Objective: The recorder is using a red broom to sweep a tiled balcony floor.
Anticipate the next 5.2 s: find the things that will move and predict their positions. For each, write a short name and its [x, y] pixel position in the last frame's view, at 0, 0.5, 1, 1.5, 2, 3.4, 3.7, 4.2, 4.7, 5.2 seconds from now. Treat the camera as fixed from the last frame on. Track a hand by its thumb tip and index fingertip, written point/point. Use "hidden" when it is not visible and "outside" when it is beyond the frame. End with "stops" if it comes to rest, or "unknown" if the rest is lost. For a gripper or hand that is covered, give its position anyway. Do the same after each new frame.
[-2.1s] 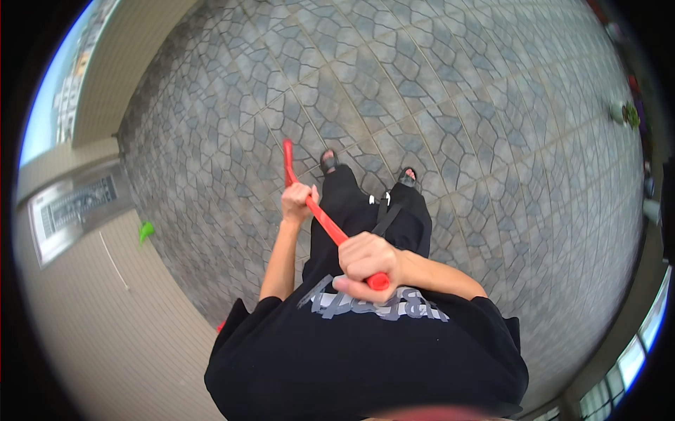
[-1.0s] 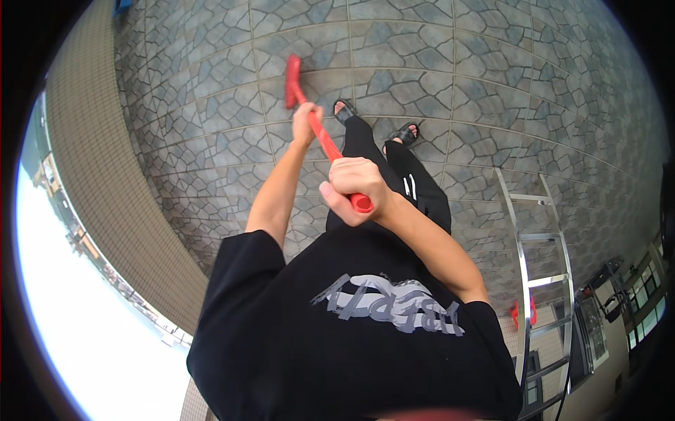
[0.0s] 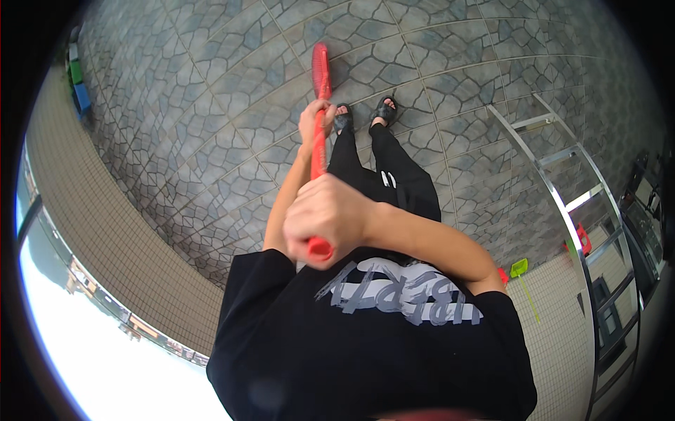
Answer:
red broom: [320, 128] [278, 157] [264, 165] [306, 144] [292, 146] [476, 203] [490, 196] [517, 152] [546, 60] [558, 29]
left hand: [329, 109]/[325, 111] [287, 131]/[284, 133] [275, 138]/[272, 140] [327, 110]/[320, 111] [299, 125]/[290, 124] [444, 188]/[439, 183] [436, 174]/[431, 171] [484, 136]/[479, 142] [505, 53]/[505, 60] [512, 36]/[510, 44]
right hand: [296, 247]/[311, 244] [268, 239]/[281, 237] [273, 256]/[286, 256] [266, 284]/[278, 279] [306, 220]/[331, 224] [519, 258]/[515, 256] [536, 233]/[534, 235] [577, 186]/[581, 185] [616, 88]/[624, 86] unknown

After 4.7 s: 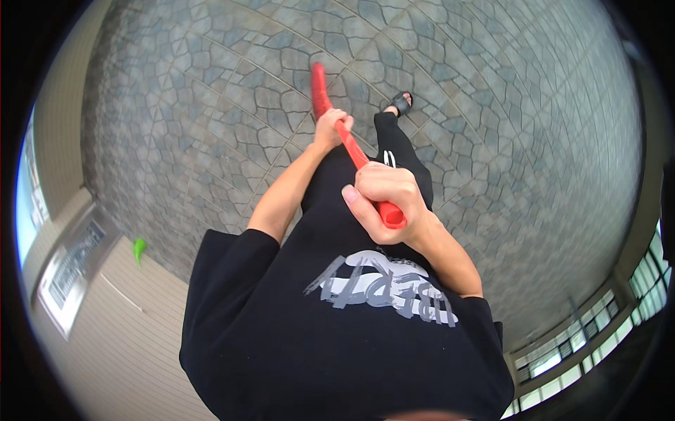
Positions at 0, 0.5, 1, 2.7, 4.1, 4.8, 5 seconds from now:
red broom: [346, 137] [380, 116] [385, 150] [466, 164] [554, 127] [534, 104] [542, 96]
left hand: [351, 124]/[343, 127] [363, 112]/[352, 114] [387, 127]/[378, 133] [441, 130]/[434, 137] [523, 105]/[517, 110] [499, 101]/[497, 108] [510, 92]/[507, 100]
right hand: [352, 193]/[374, 208] [468, 227]/[494, 205] [400, 215]/[428, 222] [522, 200]/[534, 190] [596, 169]/[602, 159] [592, 130]/[595, 126] [600, 124]/[603, 118]

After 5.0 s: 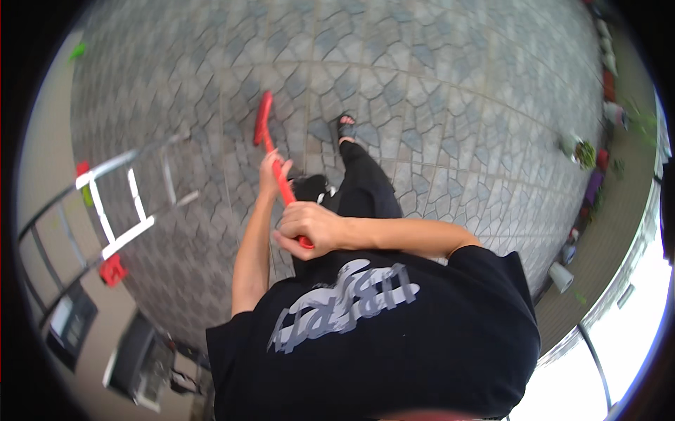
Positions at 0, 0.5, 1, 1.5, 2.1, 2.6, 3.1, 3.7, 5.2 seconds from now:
red broom: [280, 176] [335, 220] [342, 234] [386, 224] [404, 223] [482, 152] [479, 67] outside hidden
left hand: [289, 163]/[279, 167] [341, 194]/[333, 195] [340, 198]/[332, 204] [380, 194]/[372, 197] [375, 194]/[372, 202] [423, 142]/[412, 143] [416, 79]/[408, 81] [451, 9]/[445, 9] outside
right hand: [278, 240]/[299, 242] [337, 305]/[354, 300] [373, 308]/[389, 301] [418, 298]/[434, 287] [468, 294]/[475, 281] [582, 159]/[582, 159] [579, 67]/[574, 67] [585, 5]/[581, 3] unknown

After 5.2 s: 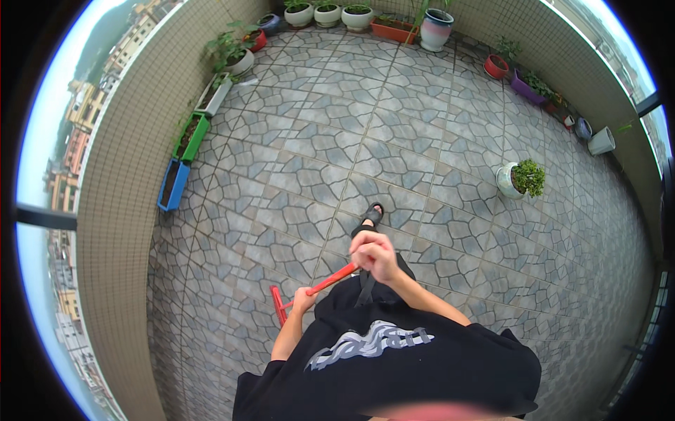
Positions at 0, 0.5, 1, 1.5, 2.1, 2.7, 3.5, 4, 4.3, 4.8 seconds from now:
red broom: [321, 286] [336, 152] [372, 65] [429, 25] [444, 11] [440, 22] [426, 27] [437, 4] [455, 5] [491, 26]
left hand: [319, 292]/[315, 295] [330, 193]/[327, 196] [363, 111]/[363, 111] [423, 48]/[419, 50] [442, 33]/[442, 33] [435, 43]/[436, 47] [417, 48]/[420, 51] [434, 27]/[433, 29] [455, 26]/[455, 26] [486, 42]/[483, 41]
right hand: [358, 250]/[352, 254] [354, 74]/[349, 77] [396, 11]/[394, 7] outside outside outside [426, 2]/[419, 3] outside outside [494, 9]/[493, 11]

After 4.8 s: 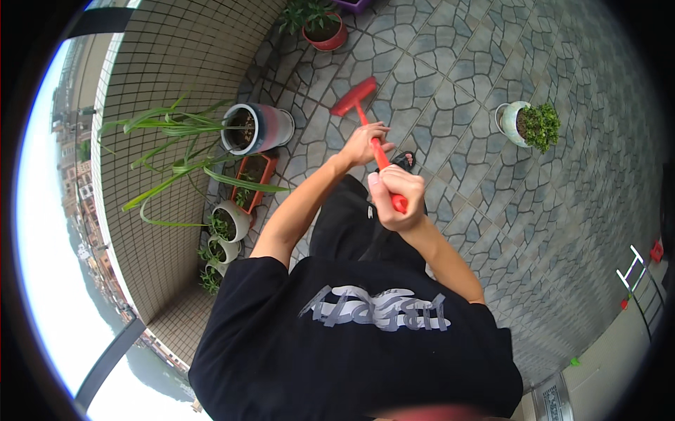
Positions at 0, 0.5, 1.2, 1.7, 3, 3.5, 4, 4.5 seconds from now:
red broom: [378, 148] [353, 138] [482, 186] [448, 189] [323, 160] [238, 65] [259, 108] [333, 117]
left hand: [390, 147]/[380, 144] [367, 132]/[354, 137] [468, 180]/[458, 183] [452, 170]/[441, 170] [346, 133]/[343, 131] [270, 55]/[269, 59] [316, 101]/[315, 105] [374, 111]/[370, 107]
right hand: [371, 178]/[385, 195] [343, 191]/[365, 208] [504, 245]/[523, 251] [463, 258]/[479, 259] [342, 269]/[365, 258] [213, 104]/[226, 82] [174, 150]/[180, 146] [275, 181]/[293, 202]

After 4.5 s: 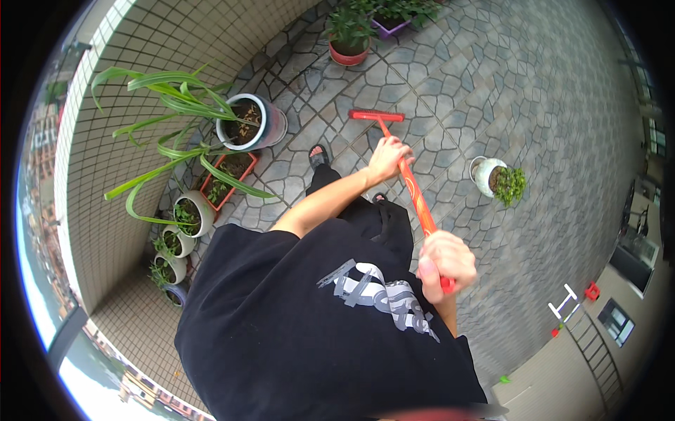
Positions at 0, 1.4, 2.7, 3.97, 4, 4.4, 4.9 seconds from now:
red broom: [407, 174] [410, 322] [453, 356] [438, 380] [441, 378] [460, 352] [478, 358]
left hand: [412, 162]/[408, 156] [407, 299]/[403, 292] [452, 334]/[445, 334] [433, 355]/[429, 360] [434, 354]/[430, 359] [449, 330]/[445, 336] [468, 335]/[463, 340]
right hand: [421, 249]/[434, 268] [418, 360]/[426, 359] [452, 388]/[458, 386] [449, 413]/[453, 412] [451, 411]/[456, 408] [471, 380]/[476, 377] [486, 386]/[492, 382]

